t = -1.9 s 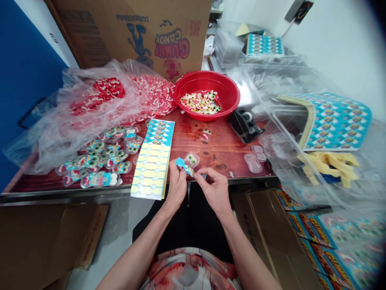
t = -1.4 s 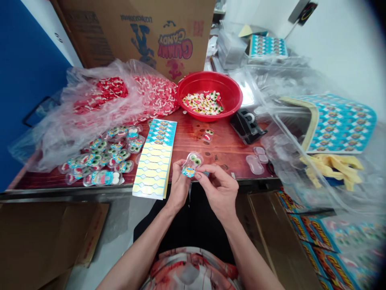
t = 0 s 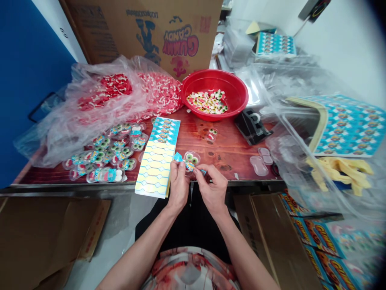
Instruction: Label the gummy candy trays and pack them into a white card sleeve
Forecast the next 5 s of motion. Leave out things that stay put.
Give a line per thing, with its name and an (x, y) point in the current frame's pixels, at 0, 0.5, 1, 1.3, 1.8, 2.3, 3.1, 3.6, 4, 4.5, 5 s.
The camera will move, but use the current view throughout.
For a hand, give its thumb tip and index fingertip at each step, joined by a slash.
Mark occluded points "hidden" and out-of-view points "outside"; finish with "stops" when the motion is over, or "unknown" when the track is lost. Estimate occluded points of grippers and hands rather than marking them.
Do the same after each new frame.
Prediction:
small clear gummy candy tray: (191, 162) (190, 164) (187, 164) (188, 166) (182, 168) (175, 164) (167, 164) hidden hidden hidden hidden
blue printed label strip: (188, 165) (187, 167) (185, 167) (186, 170) (179, 171) (177, 163) (170, 165) hidden hidden hidden hidden
blue and yellow sticker sheet: (158, 156) (158, 156) (158, 156) (158, 156) (158, 156) (158, 156) (158, 156) (158, 156) (158, 157) (167, 160) (173, 178)
small clear gummy candy tray: (212, 135) (212, 135) (212, 135) (212, 135) (212, 135) (212, 135) (212, 135) (212, 135) (212, 135) (212, 133) (212, 149)
right hand: (197, 170)/(194, 170) (196, 168)/(198, 166) (193, 169)/(195, 173) (189, 172)/(192, 166) (179, 175)/(182, 160) (179, 168)/(182, 159) (174, 174)/(168, 172) (175, 173)/(173, 170) (170, 167)/(174, 153) (202, 145)/(205, 135) (190, 159)/(183, 156)

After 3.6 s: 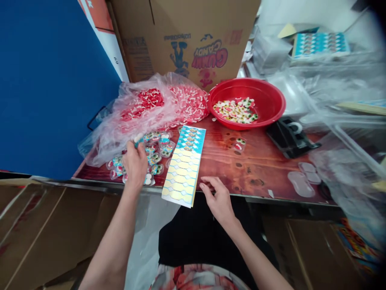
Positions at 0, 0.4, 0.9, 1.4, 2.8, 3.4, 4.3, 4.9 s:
blue and yellow sticker sheet: (184, 165) (185, 165) (195, 168) (202, 188) (199, 209) (200, 210) (198, 210) (188, 176)
small clear gummy candy tray: (239, 146) (239, 146) (241, 142) (241, 160) stops
blue printed label strip: hidden hidden hidden hidden (212, 181) (211, 182) (208, 180) (220, 169)
right hand: (202, 183)/(199, 179) (196, 175)/(199, 162) (229, 155)/(233, 145) (220, 170)/(212, 167) (209, 185)/(206, 187) (206, 185)/(202, 188) (205, 182)/(203, 185) (240, 166)/(239, 165)

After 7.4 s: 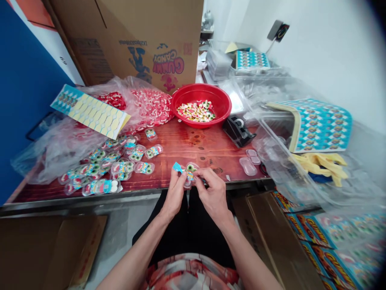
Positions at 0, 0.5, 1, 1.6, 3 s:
small clear gummy candy tray: (191, 173) (190, 173) (185, 172) (184, 172) (172, 176)
blue printed label strip: (186, 172) (187, 173) (184, 174) (180, 174) (173, 174)
right hand: (198, 176)/(191, 177) (198, 176)/(192, 178) (191, 178)/(194, 171) (191, 177)/(192, 180) (170, 180)/(174, 170)

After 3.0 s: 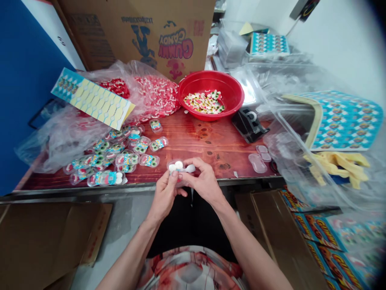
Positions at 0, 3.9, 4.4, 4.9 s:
white card sleeve with printed outside: hidden (196, 172) (205, 161) (229, 163)
right hand: (177, 175)/(181, 165) (174, 190)/(181, 176) (205, 184)/(206, 180) (302, 207)/(296, 199)

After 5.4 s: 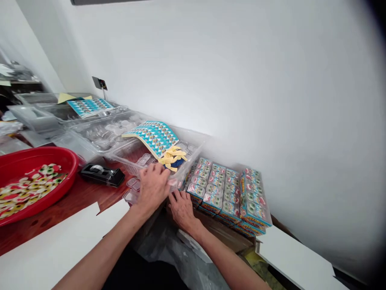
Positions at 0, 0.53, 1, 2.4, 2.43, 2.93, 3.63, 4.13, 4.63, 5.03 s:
white card sleeve with printed outside: (57, 254) (57, 254) (57, 254) outside outside outside outside hidden outside outside
large clear plastic bin: (157, 155) (158, 150) (158, 152) (163, 160) stops
left hand: (169, 178)/(165, 177) (167, 168)/(158, 167) (168, 174)/(160, 173) outside outside outside outside outside (22, 267)/(25, 266) outside
right hand: (169, 205)/(168, 192) (166, 186)/(167, 174) (171, 185)/(175, 178) outside outside (43, 262)/(46, 249) (25, 264)/(36, 262) outside outside (49, 287)/(64, 279)

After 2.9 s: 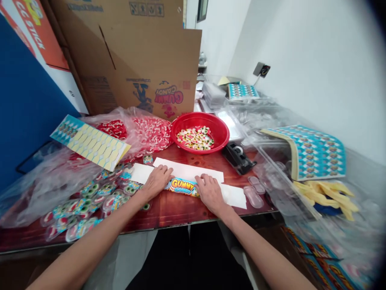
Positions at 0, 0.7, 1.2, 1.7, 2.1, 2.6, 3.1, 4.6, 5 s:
white card sleeve with printed outside: (187, 182) (188, 181) (181, 241) (203, 216) (202, 198) (199, 188) (196, 195) (176, 231) (183, 230)
left hand: (173, 177)/(171, 172) (179, 187)/(180, 193) (179, 204)/(181, 194) (201, 185)/(200, 184) (182, 205)/(179, 197) (184, 187)/(180, 182) (186, 200)/(186, 194) (151, 251)/(158, 242) (163, 237)/(162, 233)
right hand: (195, 185)/(196, 178) (195, 180)/(196, 183) (222, 223)/(199, 212) (207, 222)/(203, 217) (200, 206)/(203, 207) (197, 195)/(198, 185) (196, 199)/(194, 196) (207, 245)/(197, 240) (208, 244)/(205, 243)

